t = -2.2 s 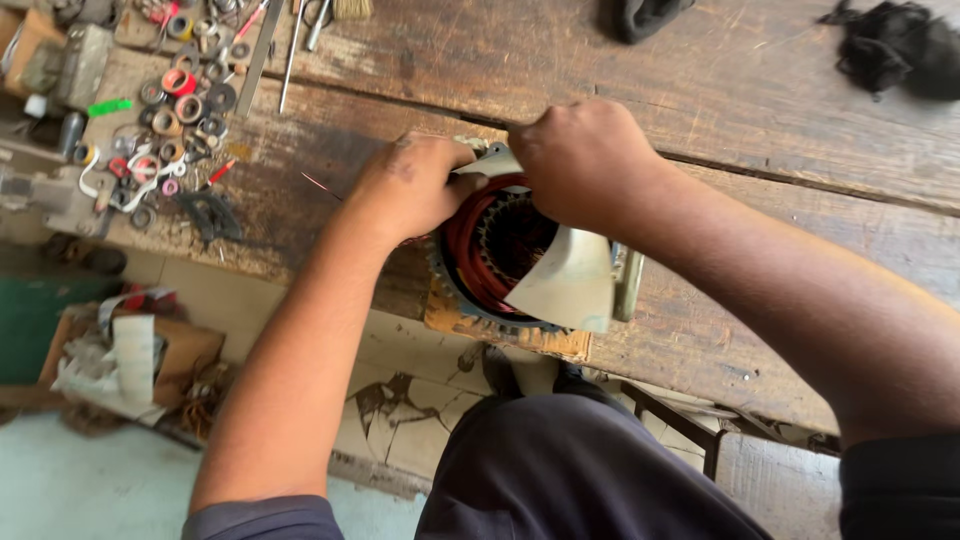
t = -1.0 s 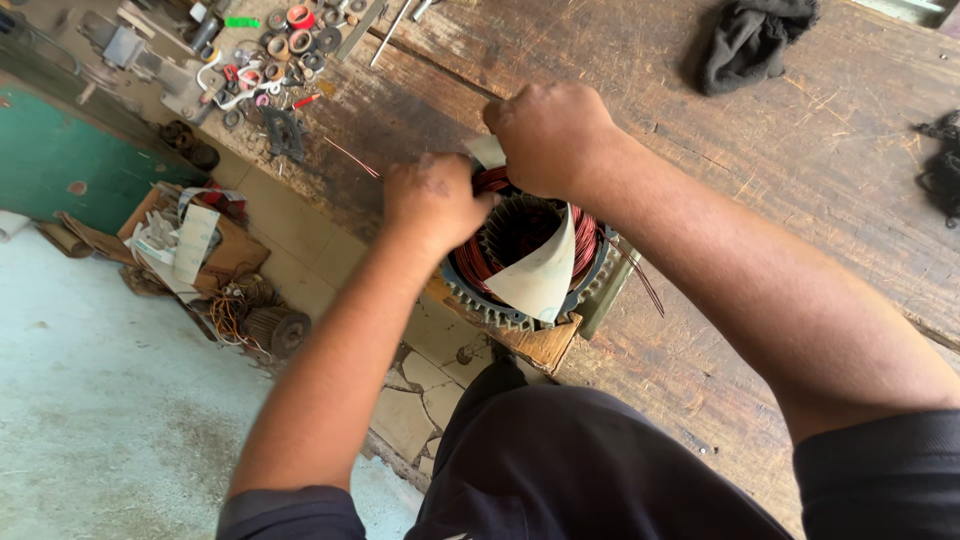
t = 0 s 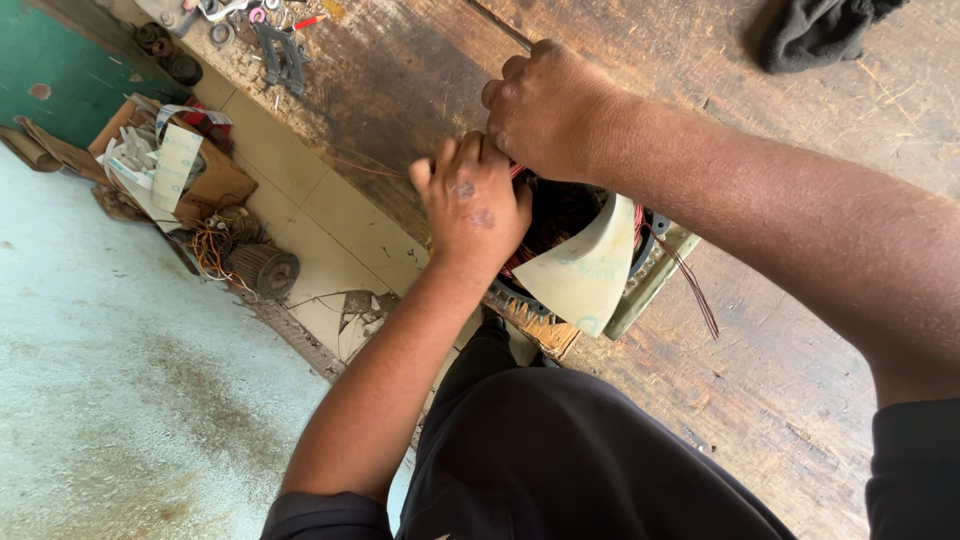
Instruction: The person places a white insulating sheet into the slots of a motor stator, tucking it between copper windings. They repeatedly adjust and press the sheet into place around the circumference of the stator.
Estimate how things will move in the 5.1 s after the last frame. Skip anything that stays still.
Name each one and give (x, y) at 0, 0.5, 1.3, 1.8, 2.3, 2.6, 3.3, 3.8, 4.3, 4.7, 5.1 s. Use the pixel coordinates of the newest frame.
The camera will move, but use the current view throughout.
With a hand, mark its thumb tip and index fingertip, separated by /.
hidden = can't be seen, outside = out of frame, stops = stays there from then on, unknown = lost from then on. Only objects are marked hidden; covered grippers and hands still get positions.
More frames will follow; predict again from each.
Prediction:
white insulating sheet: (588, 262) (601, 247) (601, 247) (602, 223) (611, 239) (629, 239) (624, 243) (624, 237) (608, 262) (601, 265) (596, 270)
left hand: (514, 179)/(499, 162) (521, 173)/(496, 149) (482, 261)/(471, 241) (461, 269)/(441, 247) (490, 280)/(458, 265) (514, 266)/(466, 260) (522, 255)/(472, 259) (504, 240)/(469, 227) (566, 138)/(587, 135) (578, 145)/(592, 138) (568, 141)/(582, 133)
right hand: (528, 155)/(534, 136) (535, 115)/(486, 76) (723, 230)/(725, 197) (618, 200)/(653, 149) (631, 239)/(665, 195) (661, 257)/(690, 207) (654, 221)/(662, 151) (659, 209)/(663, 168) (647, 175)/(651, 173) (655, 192)/(655, 184) (631, 197)/(655, 191)

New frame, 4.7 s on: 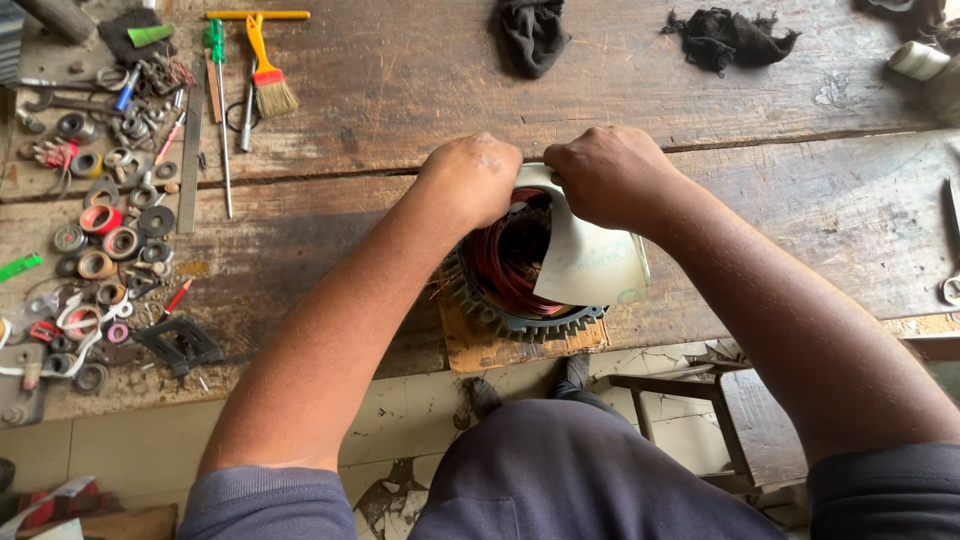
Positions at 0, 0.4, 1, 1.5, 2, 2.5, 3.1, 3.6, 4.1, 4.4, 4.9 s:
white insulating sheet: (579, 247) (580, 253) (601, 234) (599, 230) (583, 228) (587, 238) (580, 241) (589, 236) (583, 235) (604, 210) (710, 304)
left hand: (492, 192)/(494, 182) (482, 196)/(483, 185) (503, 238)/(482, 226) (521, 198)/(512, 149) (497, 177)/(511, 167) (499, 191)/(504, 177) (492, 231)/(468, 198) (456, 243)/(430, 206) (497, 188)/(489, 180) (499, 152)/(489, 160) (603, 317)/(606, 314)
right hand: (567, 177)/(560, 174) (559, 191)/(565, 177) (695, 278)/(701, 239) (631, 328)/(620, 251) (612, 271)/(624, 269) (618, 243)/(634, 194) (555, 186)/(557, 162) (552, 175)/(566, 167) (587, 196)/(596, 187) (601, 162)/(609, 164) (790, 252)/(780, 233)

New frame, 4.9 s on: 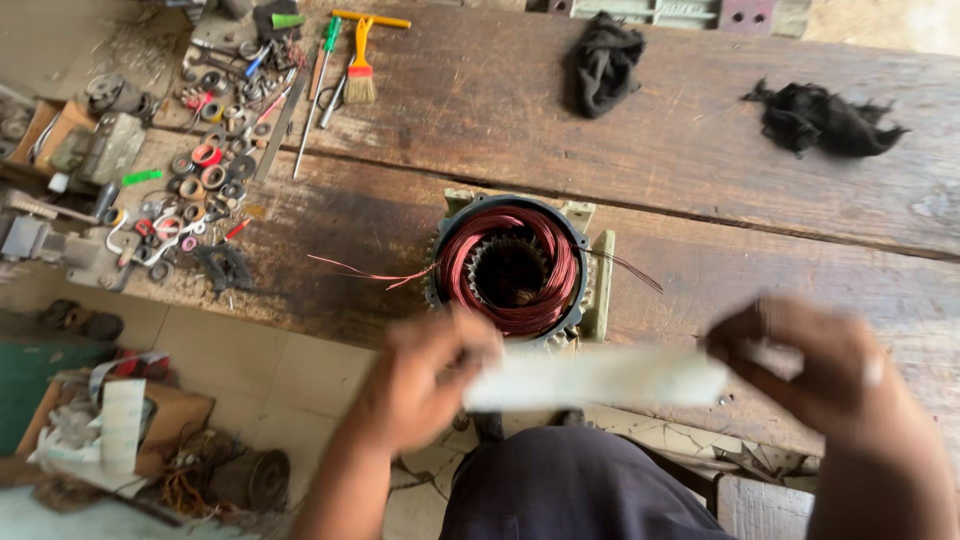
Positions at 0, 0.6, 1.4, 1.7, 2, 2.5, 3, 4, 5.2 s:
white insulating sheet: (593, 378) (601, 400) (604, 402) (609, 405) (590, 394) (609, 369) (638, 310) (597, 172) (533, 207)
left hand: (488, 355)/(489, 353) (501, 401)/(500, 390) (512, 406)/(509, 393) (525, 379)/(530, 369) (546, 385)/(545, 375) (469, 347)/(465, 332) (516, 236)/(512, 228) (518, 228)/(524, 175) (581, 223)/(590, 212)
right hand: (720, 359)/(713, 335) (675, 366)/(670, 350) (679, 367)/(673, 349) (672, 318)/(663, 298) (637, 406)/(618, 373) (739, 392)/(734, 340) (831, 386)/(856, 373) (582, 280)/(604, 249) (572, 274)/(588, 262)

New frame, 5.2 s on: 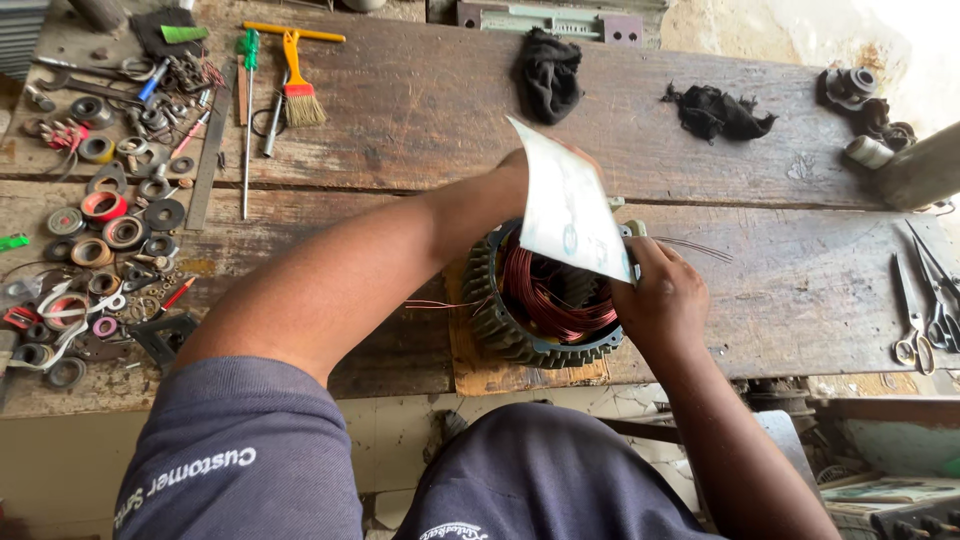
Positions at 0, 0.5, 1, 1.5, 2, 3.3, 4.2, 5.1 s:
white insulating sheet: (567, 207) (544, 184) (583, 188) (572, 269) (591, 278) (607, 274) (535, 284) (602, 263)
left hand: (595, 217)/(592, 207) (495, 194)/(496, 184) (558, 205)/(569, 173) (566, 233)/(582, 225) (594, 245)/(602, 237) (575, 240)/(568, 233) (563, 242)/(573, 232) (554, 235)/(547, 230)
right hand: (615, 264)/(627, 250) (619, 264)/(619, 265) (617, 274)/(625, 257) (602, 304)/(615, 279) (599, 306)/(611, 285) (613, 271)/(624, 265) (588, 309)/(596, 283) (616, 278)/(623, 269)

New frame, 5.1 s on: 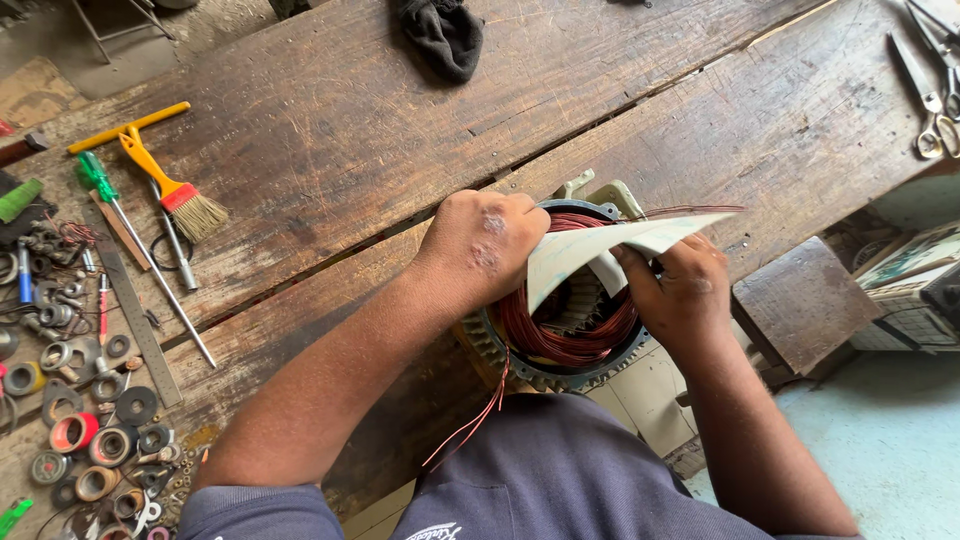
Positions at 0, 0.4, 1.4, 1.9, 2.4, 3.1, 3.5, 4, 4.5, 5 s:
white insulating sheet: (600, 245) (581, 273) (519, 245) (553, 298) (550, 228) (536, 272) (539, 281) (522, 242) (519, 249) (477, 238)
left hand: (536, 239)/(526, 235) (526, 240)/(520, 243) (496, 261)/(476, 256) (505, 264)/(490, 262) (508, 244)/(490, 243) (470, 250)/(468, 250) (462, 254)/(458, 257) (474, 261)/(468, 250) (472, 287)/(462, 276) (478, 284)/(479, 243)
right hand: (621, 251)/(624, 238) (629, 262)/(619, 240) (577, 250)/(585, 241) (585, 286)/(586, 252) (548, 299)/(524, 262) (542, 297)/(516, 281) (515, 300)/(501, 282) (591, 255)/(604, 200) (564, 241)/(557, 226) (554, 237)/(550, 220)

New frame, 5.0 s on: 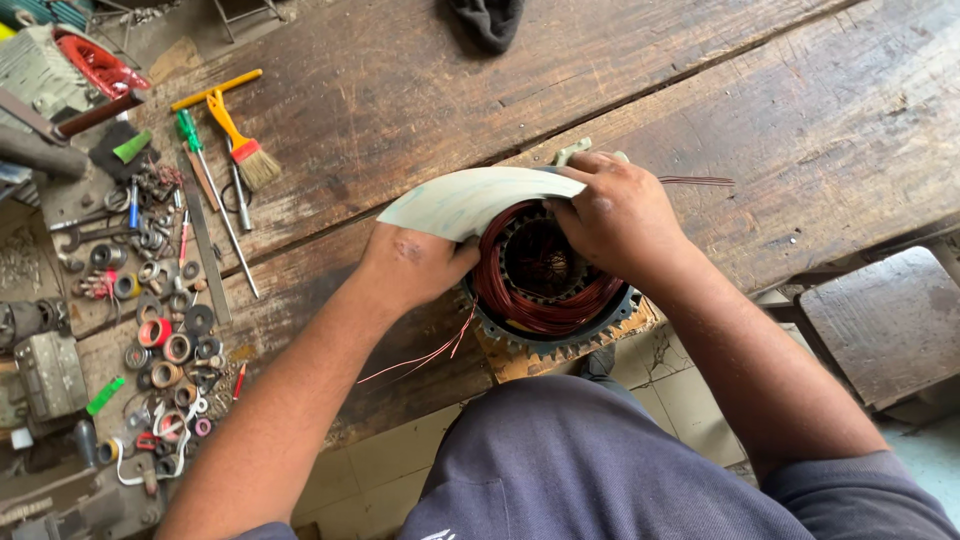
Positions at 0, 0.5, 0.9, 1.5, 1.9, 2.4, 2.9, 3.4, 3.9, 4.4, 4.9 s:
white insulating sheet: (477, 199) (504, 199) (442, 193) (438, 222) (435, 207) (486, 169) (485, 179) (425, 184) (458, 183) (473, 207) (463, 234)
left hand: (477, 245)/(480, 205) (477, 263)/(471, 240) (467, 259)/(466, 212) (471, 266)/(489, 192) (463, 254)/(461, 188) (459, 250)/(453, 233) (459, 252)/(457, 246) (453, 243)/(442, 213) (459, 247)/(446, 218) (460, 257)/(455, 255) (450, 269)/(446, 265)
right hand: (552, 204)/(551, 186) (540, 195)/(545, 176) (534, 199)/(533, 178) (510, 197)/(509, 175) (518, 198)/(517, 179) (534, 185)/(551, 180) (522, 183)/(541, 169) (515, 192)/(527, 176) (521, 191)/(522, 169) (517, 190)/(529, 171) (509, 192)/(520, 170)

